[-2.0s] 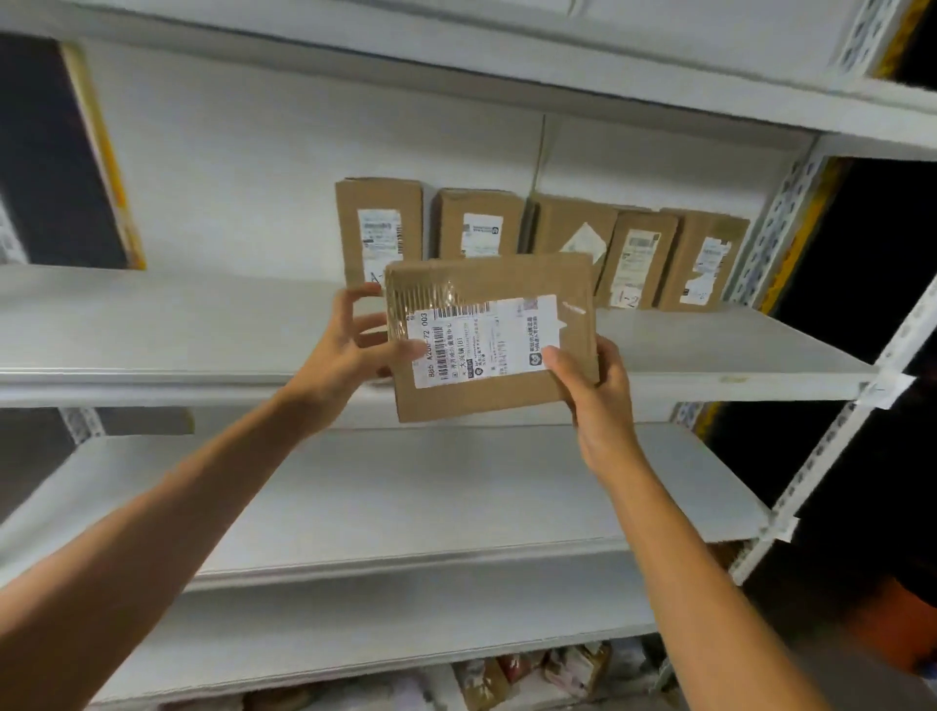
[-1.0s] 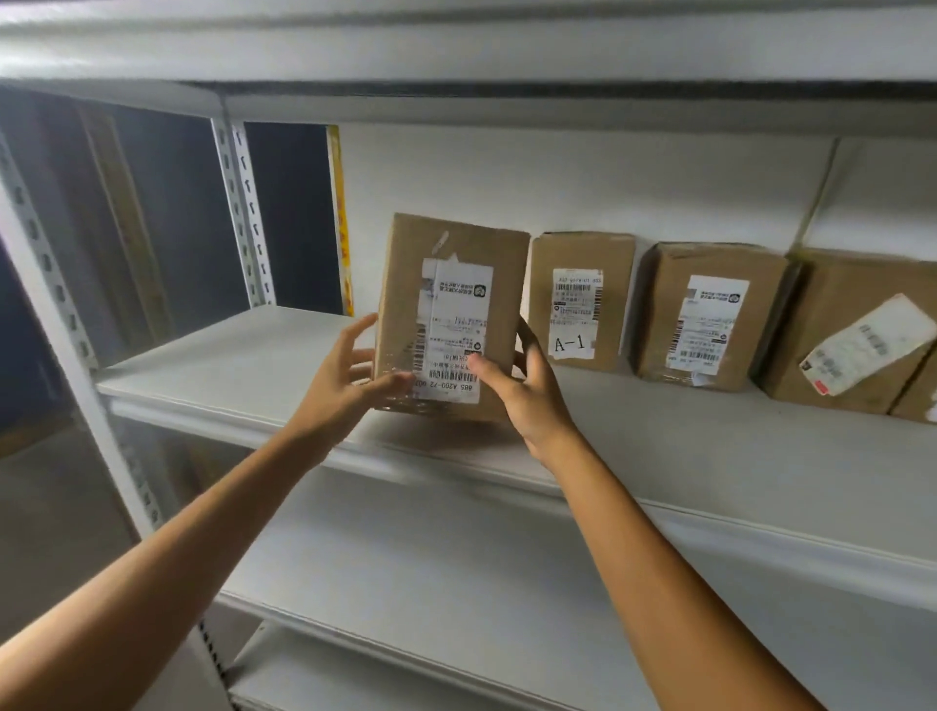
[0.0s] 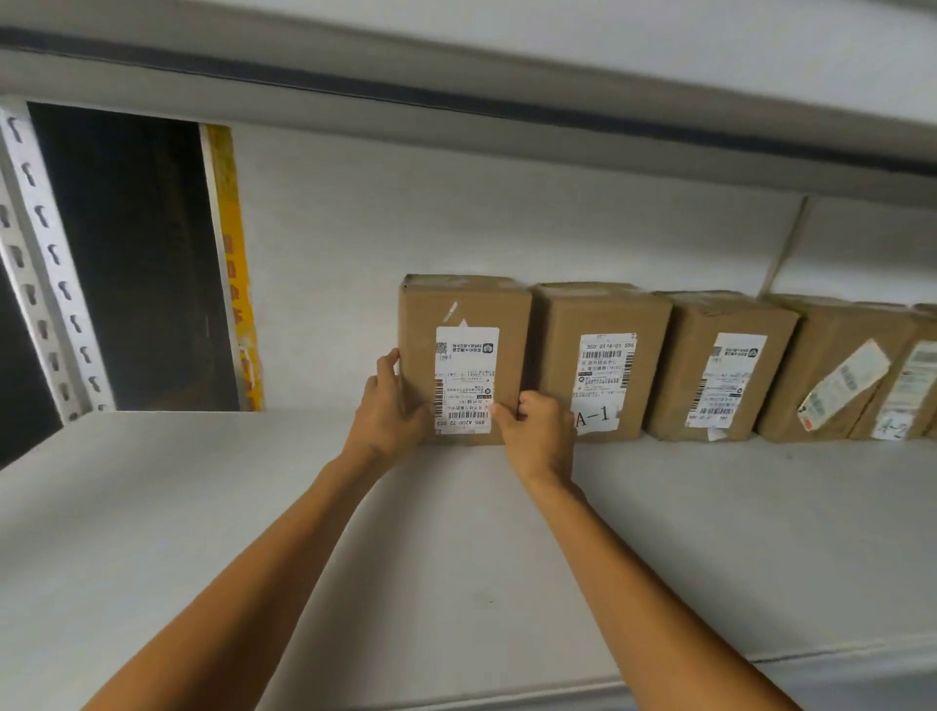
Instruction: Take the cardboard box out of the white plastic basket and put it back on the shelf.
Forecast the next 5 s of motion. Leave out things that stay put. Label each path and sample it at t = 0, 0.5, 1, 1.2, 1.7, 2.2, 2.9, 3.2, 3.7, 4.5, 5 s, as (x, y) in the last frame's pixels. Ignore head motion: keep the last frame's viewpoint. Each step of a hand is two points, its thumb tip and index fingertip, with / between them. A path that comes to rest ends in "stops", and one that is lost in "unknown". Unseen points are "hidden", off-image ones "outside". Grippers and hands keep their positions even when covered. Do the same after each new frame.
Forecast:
left hand: (436, 408)/(399, 350) (432, 451)/(399, 399) (628, 567)/(610, 480) (848, 621)/(809, 516) outside unknown
right hand: (494, 405)/(505, 421) (519, 440)/(523, 425) (720, 573)/(728, 476) outside/(933, 546) outside unknown

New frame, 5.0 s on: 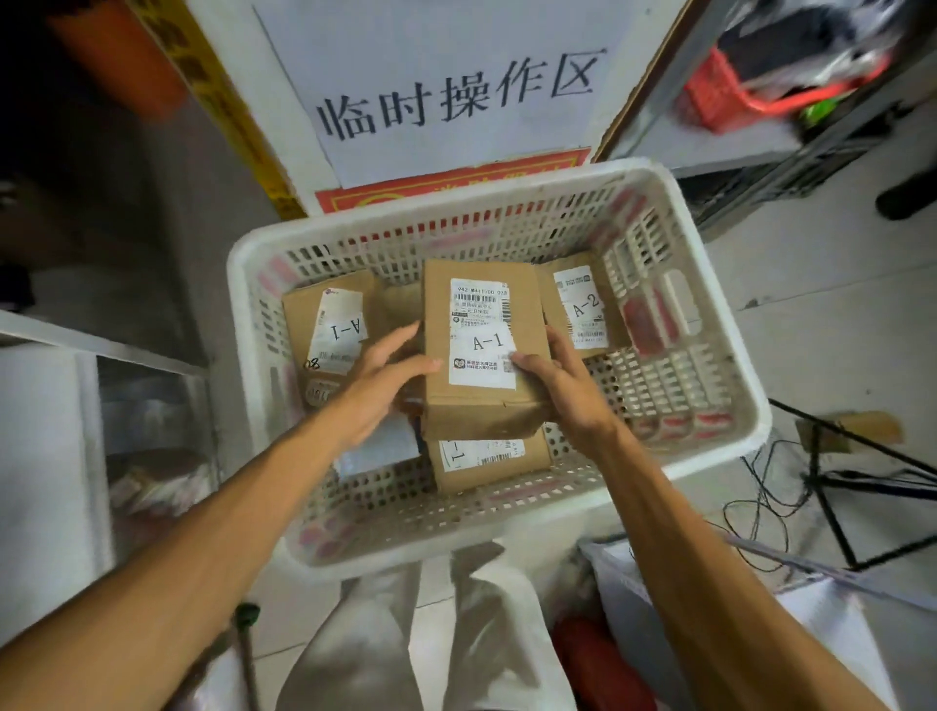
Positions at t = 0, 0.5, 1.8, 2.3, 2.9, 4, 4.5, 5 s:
brown cardboard box labelled A-1: (485, 343) (418, 298) hidden hidden hidden hidden hidden hidden
left hand: (445, 364)/(423, 325) (342, 310)/(342, 233) unknown
right hand: (514, 357)/(523, 332) (440, 358)/(453, 306) unknown

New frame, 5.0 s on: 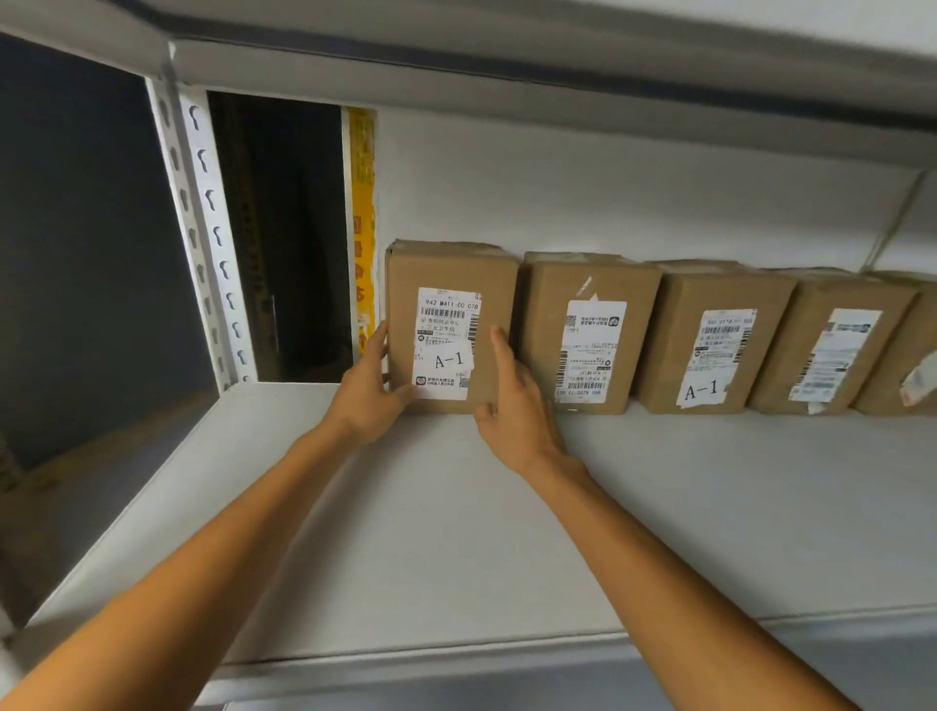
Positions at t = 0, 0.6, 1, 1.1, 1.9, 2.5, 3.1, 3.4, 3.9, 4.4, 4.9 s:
brown cardboard box labelled A-1: (449, 327) (509, 354) stops
left hand: (419, 386)/(390, 315) (593, 476)/(585, 425) outside outside outside unknown
right hand: (485, 401)/(498, 328) (699, 448)/(690, 410) outside outside outside unknown

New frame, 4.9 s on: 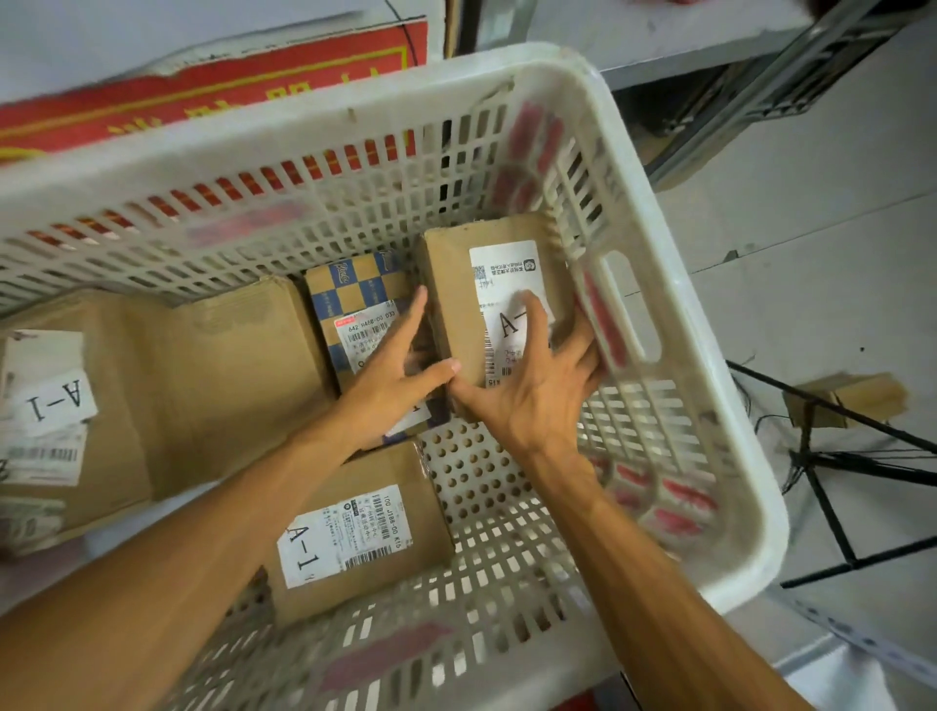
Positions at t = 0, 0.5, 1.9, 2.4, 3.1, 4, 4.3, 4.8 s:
brown cardboard box labelled A-2: (498, 308) (449, 314) hidden hidden hidden hidden hidden hidden
left hand: (459, 360)/(422, 278) (420, 379)/(357, 278) unknown
right hand: (446, 370)/(522, 302) (414, 402)/(486, 304) unknown

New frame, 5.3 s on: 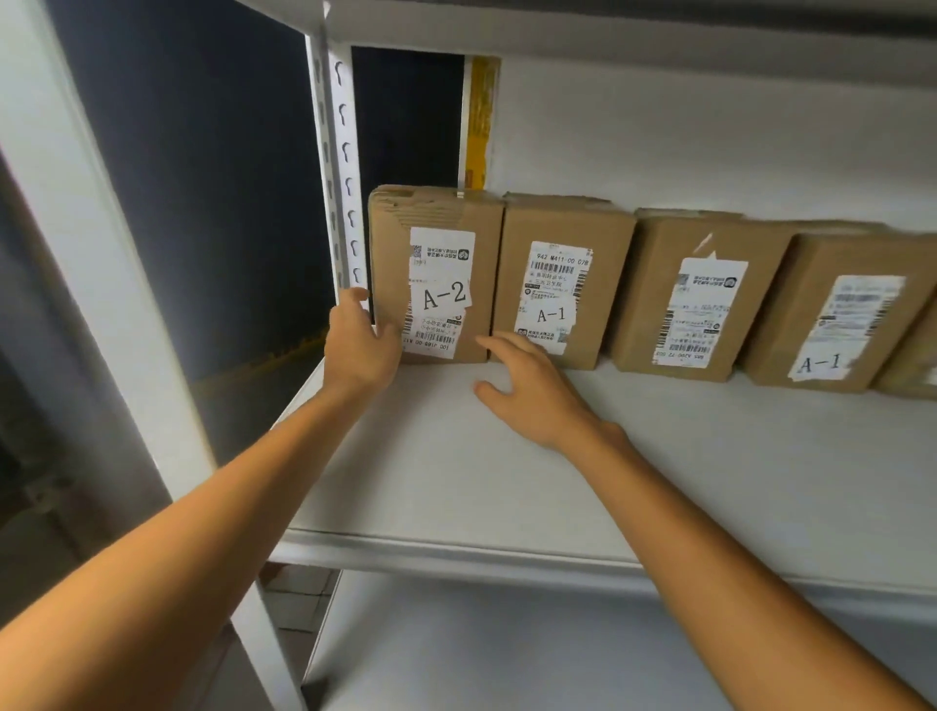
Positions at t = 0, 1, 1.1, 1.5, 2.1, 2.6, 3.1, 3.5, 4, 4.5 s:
left hand: (396, 314)/(371, 289) outside outside unknown
right hand: (476, 379)/(478, 333) outside outside unknown

